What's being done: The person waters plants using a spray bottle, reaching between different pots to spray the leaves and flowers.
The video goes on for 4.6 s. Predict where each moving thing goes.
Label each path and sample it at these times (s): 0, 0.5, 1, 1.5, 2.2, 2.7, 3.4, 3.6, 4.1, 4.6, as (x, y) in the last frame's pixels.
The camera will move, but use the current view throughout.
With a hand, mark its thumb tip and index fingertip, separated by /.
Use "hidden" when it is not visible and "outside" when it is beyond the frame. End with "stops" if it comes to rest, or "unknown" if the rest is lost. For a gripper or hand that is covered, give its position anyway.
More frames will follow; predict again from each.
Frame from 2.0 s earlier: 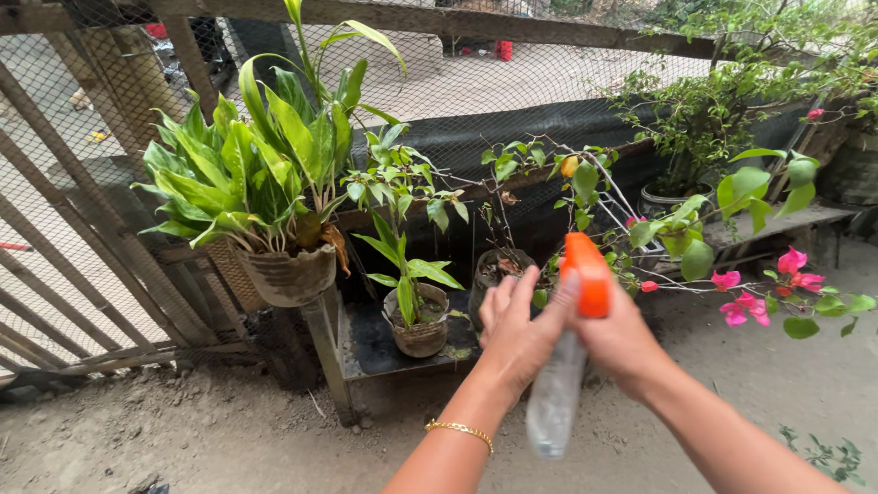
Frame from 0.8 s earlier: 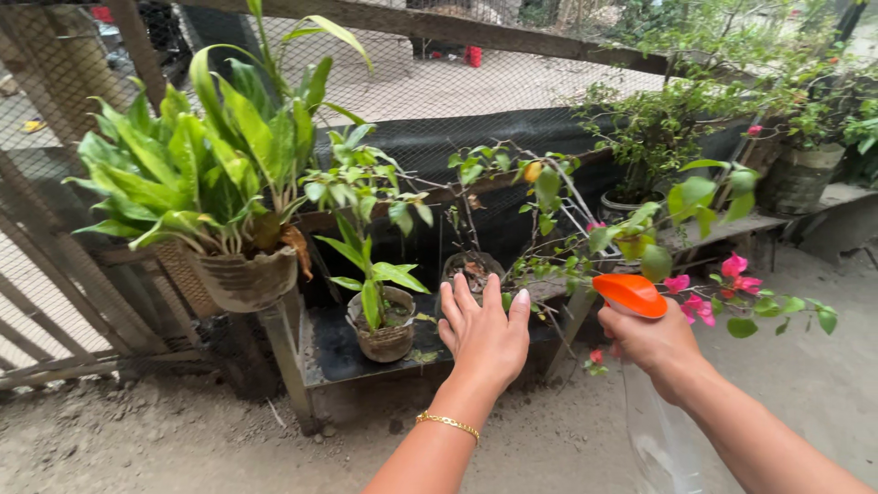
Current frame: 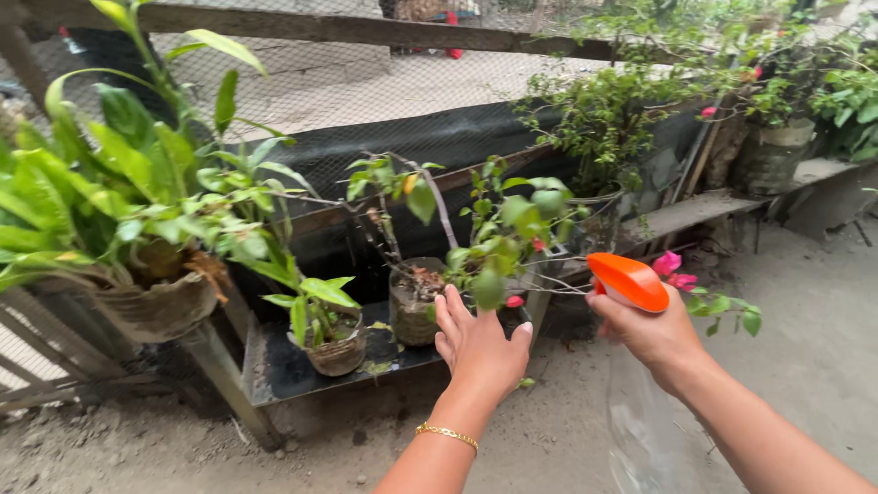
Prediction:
clear spray bottle with orange head: (637, 377) (727, 339) (764, 283) (799, 215) (812, 190) (812, 188) (864, 211) (877, 229) outside (873, 219)
left hand: (528, 330)/(483, 286) (612, 288)/(562, 252) (653, 230)/(609, 197) (694, 172)/(654, 139) (708, 152)/(669, 125) (708, 153)/(673, 126) (743, 170)/(711, 141) (754, 185)/(721, 156) (758, 205)/(725, 175) (752, 188)/(722, 160)
right hand: (593, 299)/(595, 290) (682, 265)/(676, 254) (744, 212)/(741, 206) (799, 142)/(803, 131) (806, 123)/(810, 116) (815, 122)/(820, 118) (858, 149)/(862, 145) (872, 168)/(876, 165) (877, 190)/outside (862, 164)/(863, 161)

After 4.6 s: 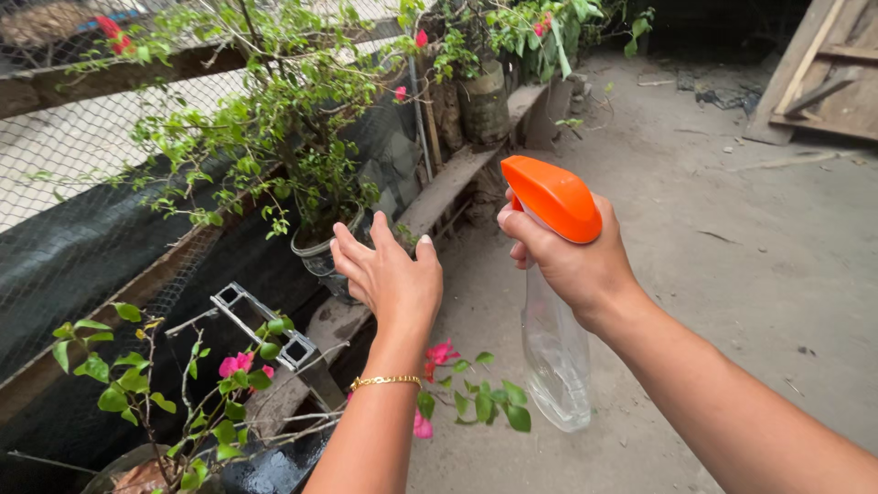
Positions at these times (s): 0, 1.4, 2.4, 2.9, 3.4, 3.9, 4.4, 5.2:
clear spray bottle with orange head: (551, 295) (449, 258) (413, 273) (323, 330) (313, 331) (349, 354) (360, 353) (371, 371)
left hand: (426, 245)/(375, 217) (348, 226)/(293, 204) (431, 220)/(348, 169) (312, 215)/(284, 230) (296, 217)/(276, 232) (345, 264)/(324, 272) (355, 267)/(337, 269) (365, 275)/(345, 280)
right hand: (505, 216)/(508, 201) (387, 184)/(385, 173) (357, 235)/(366, 166) (432, 239)/(453, 213) (434, 255)/(452, 211) (451, 289)/(464, 234) (450, 290)/(460, 225) (470, 299)/(482, 238)

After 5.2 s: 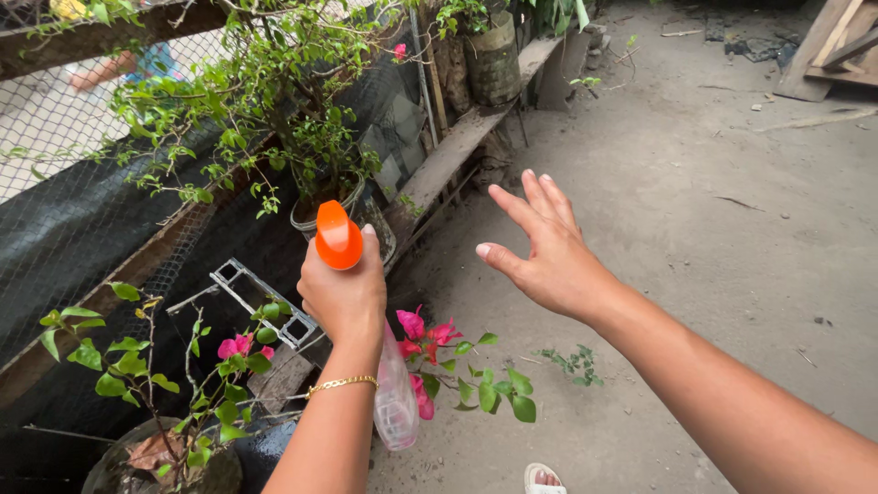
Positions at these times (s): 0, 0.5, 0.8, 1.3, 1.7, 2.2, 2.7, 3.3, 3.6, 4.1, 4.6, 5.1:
clear spray bottle with orange head: (377, 329) (380, 332) (380, 329) (376, 320) (373, 330) (360, 315) (351, 312) (348, 311) (346, 319) (338, 329) (372, 317) (436, 301)
left hand: (369, 230)/(347, 236) (377, 236)/(355, 240) (374, 233)/(353, 238) (366, 228)/(344, 231) (364, 229)/(346, 234) (349, 218)/(328, 227) (335, 219)/(311, 224) (329, 215)/(304, 222) (331, 219)/(305, 222) (318, 228)/(295, 233) (378, 195)/(347, 216) (483, 243)/(392, 185)
right hand: (481, 255)/(494, 190) (484, 258)/(495, 191) (483, 257)/(494, 190) (482, 260)/(491, 195) (472, 261)/(480, 200) (468, 252)/(476, 193) (461, 255)/(469, 199) (460, 255)/(468, 200) (461, 262)/(467, 208) (455, 274)/(459, 220) (390, 309)/(388, 216) (393, 261)/(393, 193)

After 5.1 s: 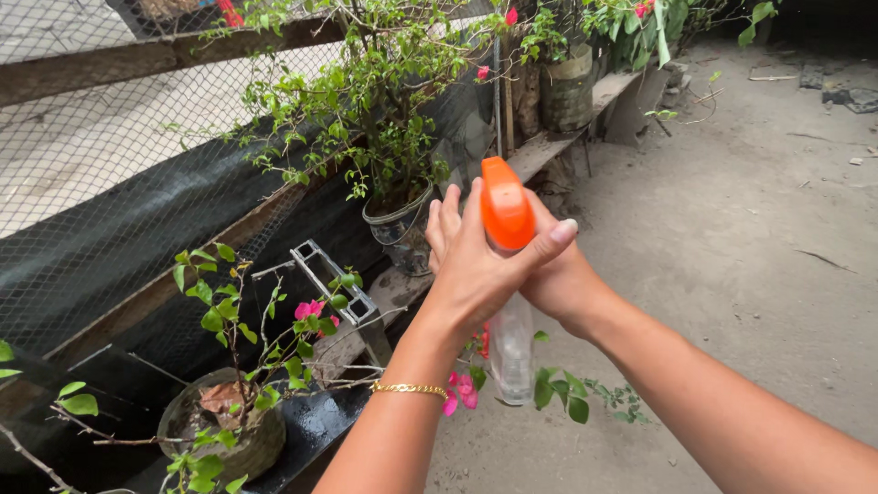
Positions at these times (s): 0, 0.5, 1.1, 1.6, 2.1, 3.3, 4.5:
clear spray bottle with orange head: (510, 288) (529, 288) (561, 205) (614, 143) (648, 140) (575, 78) (597, 72)
left hand: (562, 240)/(480, 184) (412, 239)/(366, 216) (423, 193)/(363, 158) (459, 166)/(400, 129) (479, 149)/(420, 113) (455, 89)/(403, 59) (477, 92)/(440, 73)
right hand: (479, 246)/(484, 189) (478, 223)/(477, 203) (517, 137)/(515, 119) (582, 79)/(580, 53) (619, 72)/(616, 51) (543, 23)/(540, 9) (564, 34)/(550, 18)

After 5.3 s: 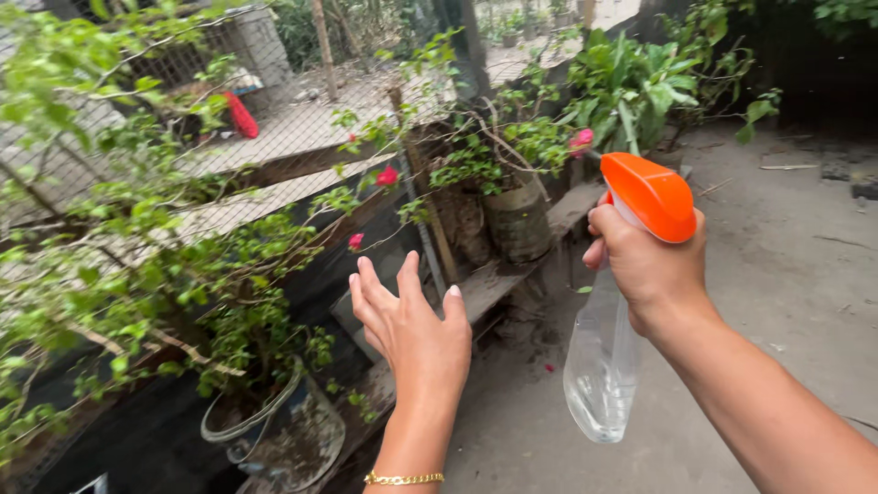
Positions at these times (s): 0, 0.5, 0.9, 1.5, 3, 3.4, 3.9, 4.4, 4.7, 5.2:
clear spray bottle with orange head: (613, 303) (672, 294) (663, 278) (644, 271) (585, 243) (558, 243) (524, 242) (516, 240) (515, 223) (594, 231)
left hand: (453, 294)/(411, 260) (506, 262)/(464, 224) (516, 235)/(479, 201) (488, 221)/(454, 190) (462, 218)/(438, 193) (451, 218)/(425, 194) (434, 223)/(411, 199) (429, 226)/(406, 200) (439, 225)/(416, 200) (492, 206)/(468, 181)
right hand: (594, 214)/(598, 206) (651, 204)/(657, 193) (640, 190)/(646, 176) (629, 180)/(640, 169) (572, 171)/(575, 163) (536, 173)/(541, 164) (501, 177)/(506, 156) (498, 174)/(506, 158) (498, 167)/(506, 139) (573, 165)/(578, 157)

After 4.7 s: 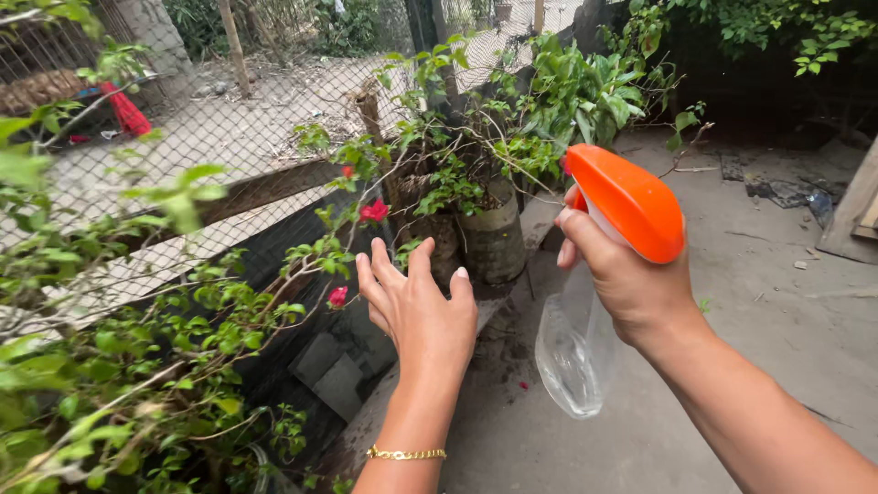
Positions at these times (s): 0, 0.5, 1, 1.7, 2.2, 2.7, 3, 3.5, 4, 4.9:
clear spray bottle with orange head: (590, 288) (656, 282) (716, 260) (764, 233) (765, 213) (735, 178) (716, 176) (681, 172) (673, 165) (698, 143)
left hand: (462, 279)/(428, 248) (519, 250)/(486, 221) (590, 198)/(561, 182) (643, 164)/(624, 167) (637, 159)/(625, 148) (630, 155)/(617, 120) (620, 149)/(602, 118) (589, 155)/(569, 129) (586, 149)/(561, 127) (626, 134)/(601, 113)
right hand: (565, 218)/(570, 181) (624, 205)/(627, 195) (682, 194)/(678, 178) (728, 183)/(716, 170) (735, 162)/(729, 148) (711, 130)/(710, 125) (687, 132)/(683, 122) (652, 134)/(645, 125) (635, 135)/(628, 131) (665, 116)/(654, 110)

